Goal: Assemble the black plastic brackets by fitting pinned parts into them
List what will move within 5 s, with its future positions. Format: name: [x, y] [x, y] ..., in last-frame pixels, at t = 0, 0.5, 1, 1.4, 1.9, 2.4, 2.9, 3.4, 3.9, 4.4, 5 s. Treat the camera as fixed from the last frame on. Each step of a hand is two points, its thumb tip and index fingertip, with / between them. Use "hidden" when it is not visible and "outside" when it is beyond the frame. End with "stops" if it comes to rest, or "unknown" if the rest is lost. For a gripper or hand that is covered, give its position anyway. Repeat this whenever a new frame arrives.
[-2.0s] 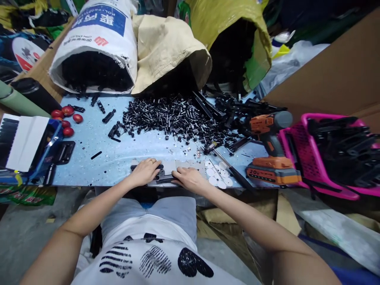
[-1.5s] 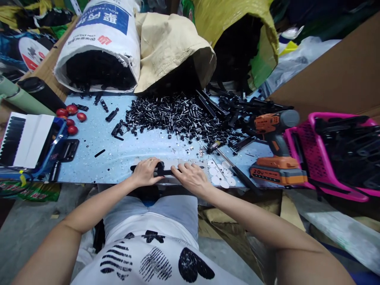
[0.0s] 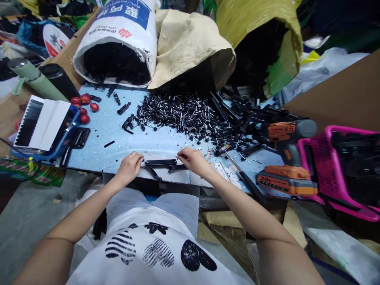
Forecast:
black plastic bracket body: [160, 162] [161, 163] [161, 163] [160, 163] [162, 163] [161, 164] [163, 167] [159, 173] [176, 219] [157, 129] [157, 131]
long black plastic arm: [181, 167] [177, 168] [186, 169] [183, 171] [189, 177] [189, 177] [185, 173] [179, 177] [194, 223] hidden hidden
black plastic bracket body: hidden hidden hidden hidden hidden hidden hidden hidden hidden [214, 99] [221, 97]
left hand: [141, 158]/[144, 158] [145, 161]/[148, 162] [145, 164]/[150, 162] [145, 164]/[149, 161] [152, 173]/[148, 176] [154, 174]/[152, 175] [171, 176]/[169, 165] [165, 170]/[158, 169] [163, 205]/[179, 183] [166, 124]/[162, 114] [127, 106]/[121, 106]
right hand: [178, 155]/[178, 156] [175, 161]/[174, 162] [177, 174]/[173, 161] [179, 174]/[175, 161] [147, 170]/[143, 160] [151, 169]/[146, 160] [177, 176]/[173, 164] [182, 183]/[191, 176] [163, 183]/[159, 173] [217, 109]/[222, 107] [216, 103]/[221, 95]

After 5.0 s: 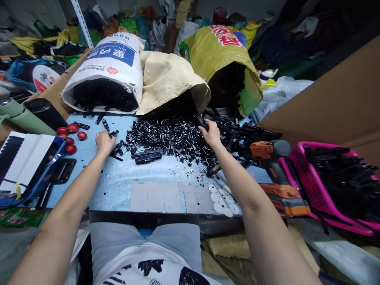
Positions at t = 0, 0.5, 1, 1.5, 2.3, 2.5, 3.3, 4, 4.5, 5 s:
black plastic bracket body: [202, 123] [169, 196] [168, 184] [168, 194] [159, 193] [157, 193] [153, 191] [149, 198] [152, 192] [152, 192]
short black plastic link: [112, 135] [147, 188] [143, 187] [152, 187] [147, 186] hidden hidden hidden [144, 206] [144, 206]
long black plastic arm: hidden hidden hidden hidden hidden hidden [219, 135] [170, 199] [176, 192] [182, 193]
left hand: [115, 135]/[109, 135] [149, 191]/[153, 181] [147, 188]/[149, 181] [154, 188]/[156, 177] [151, 188]/[155, 175] unknown
right hand: [199, 128]/[202, 121] [174, 200]/[164, 200] [165, 183]/[164, 173] [161, 186]/[158, 172] [153, 192]/[152, 173] [159, 174]/[155, 163] [195, 146]/[194, 149] [173, 204]/[176, 199] [177, 195]/[177, 187] [174, 148]/[172, 146]

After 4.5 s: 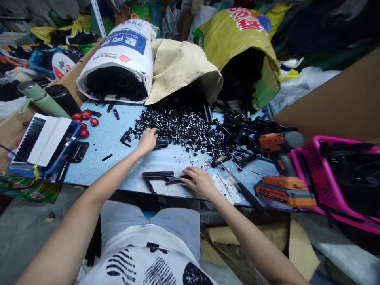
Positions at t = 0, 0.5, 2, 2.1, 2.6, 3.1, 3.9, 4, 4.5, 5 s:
black plastic bracket body: [158, 174] [158, 174] [161, 176] [160, 180] [161, 239] [154, 178] [154, 169] stops
long black plastic arm: [180, 180] [186, 181] [180, 179] [179, 184] [186, 248] [185, 178] [177, 168] stops
thin metal rod: [224, 184] [224, 184] [224, 184] [224, 184] [224, 184] [224, 184] [224, 184] [224, 184] [219, 180] [165, 167]
left hand: [156, 137]/[157, 132] [149, 132]/[150, 131] [164, 181]/[161, 174] [163, 176]/[157, 176] [150, 225]/[156, 228] [156, 169]/[148, 174] [159, 165]/[154, 166] [157, 168]/[157, 164] [158, 177]/[159, 166] [156, 177]/[159, 167]
right hand: [181, 181]/[182, 174] [181, 138]/[179, 137] [178, 184]/[188, 179] [179, 187]/[190, 183] [196, 244]/[188, 228] [158, 187]/[164, 172] [162, 179]/[164, 163] [161, 177]/[164, 163] [221, 176]/[220, 174] [164, 166]/[163, 165]

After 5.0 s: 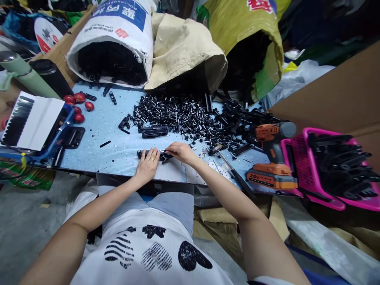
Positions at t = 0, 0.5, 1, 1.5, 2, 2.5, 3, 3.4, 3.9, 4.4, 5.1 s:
black plastic bracket body: [153, 154] [151, 154] [152, 154] [156, 153] [142, 218] [155, 173] [177, 217] [152, 138] stops
long black plastic arm: [176, 153] [176, 153] [176, 153] [176, 153] [186, 210] [176, 178] [193, 225] hidden hidden hidden hidden
small hammer with black grip: [232, 169] [229, 167] [188, 165] [225, 163] [224, 168] stops
thin metal rod: [166, 151] [218, 170] [218, 170] [218, 170] [218, 170] [218, 170] [218, 170] [218, 170] [218, 170] [218, 170] hidden
black plastic bracket body: [208, 103] [208, 103] [208, 103] [208, 103] [208, 103] [208, 103] [208, 103] [209, 101] [191, 107] [173, 154] [170, 163]
short black plastic link: [124, 123] [124, 123] [124, 123] [124, 123] [124, 123] [124, 123] [124, 123] [124, 123] [118, 119] [141, 150] [155, 156]
left hand: [157, 162]/[160, 152] [157, 162]/[159, 152] [157, 162]/[159, 152] [159, 155]/[152, 152] [157, 175]/[152, 180] [159, 165]/[146, 168] [166, 217]/[175, 193] [158, 138]/[156, 126] [121, 121]/[118, 118] [143, 141]/[148, 148] [158, 158]/[161, 149]
right hand: [165, 151]/[164, 150] [225, 165]/[230, 164] [182, 163]/[187, 168] [206, 154]/[212, 148] [188, 208]/[195, 189] [178, 180]/[189, 177] [151, 186]/[156, 179] [204, 103]/[211, 96] [191, 114]/[195, 105] [171, 159]/[174, 147] [166, 156]/[161, 146]

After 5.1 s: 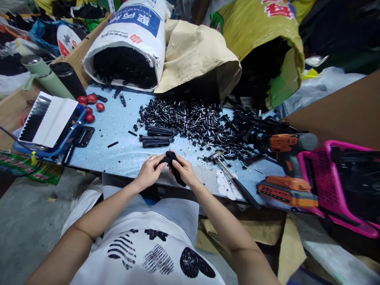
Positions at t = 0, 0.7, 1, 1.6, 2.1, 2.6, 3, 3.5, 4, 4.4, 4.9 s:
black plastic bracket body: [176, 169] [177, 163] [176, 167] [173, 164] [175, 168] [168, 170] [166, 168] [164, 167] [174, 167] stops
short black plastic link: [162, 161] [168, 158] [162, 158] [164, 155] [166, 152] hidden hidden hidden [160, 177] stops
long black plastic arm: hidden hidden hidden [245, 131] [196, 161] [189, 182] [186, 179] [186, 174] [190, 174] [193, 175] [193, 175]
left hand: [165, 163]/[168, 154] [169, 162]/[174, 152] [164, 159]/[164, 148] [163, 166]/[170, 162] [177, 153]/[173, 154] [177, 185]/[176, 163] [175, 185]/[173, 164] [173, 178]/[170, 166] [192, 139]/[192, 138] [190, 140]/[191, 139] [167, 148]/[169, 143]
right hand: [173, 161]/[168, 151] [170, 168]/[172, 150] [178, 156]/[177, 143] [237, 122]/[245, 121] [181, 173]/[180, 172] [186, 183]/[188, 179] [181, 181]/[185, 177] [181, 177]/[186, 174] [191, 176]/[192, 171] [204, 149]/[203, 147] [188, 166]/[187, 167]

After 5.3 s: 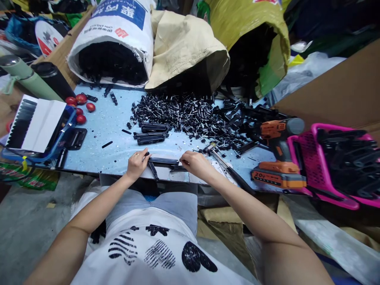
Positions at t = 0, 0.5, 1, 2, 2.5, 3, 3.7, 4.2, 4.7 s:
black plastic bracket body: [164, 161] [163, 160] [165, 162] [163, 178] [178, 238] [152, 145] [148, 140] stops
long black plastic arm: [180, 169] [178, 167] [181, 167] [180, 183] [196, 241] hidden hidden hidden hidden
black plastic bracket body: hidden hidden hidden hidden hidden hidden [184, 93] [157, 159] [165, 155]
short black plastic link: [113, 98] [113, 98] [113, 98] [113, 98] [113, 98] [113, 98] [113, 95] [119, 97] [149, 149]
left hand: [149, 155]/[148, 150] [150, 161]/[153, 156] [151, 166]/[153, 157] [164, 173]/[156, 173] [158, 235]/[176, 208] [160, 152]/[160, 140] [119, 102]/[113, 98] [119, 103]/[117, 97] [147, 149]/[149, 143]
right hand: [184, 161]/[182, 165] [178, 164]/[176, 163] [180, 168]/[177, 158] [181, 185]/[191, 180] [159, 194]/[154, 183] [176, 126]/[181, 120] [184, 102]/[192, 86] [160, 163]/[157, 153] [161, 149]/[158, 141]

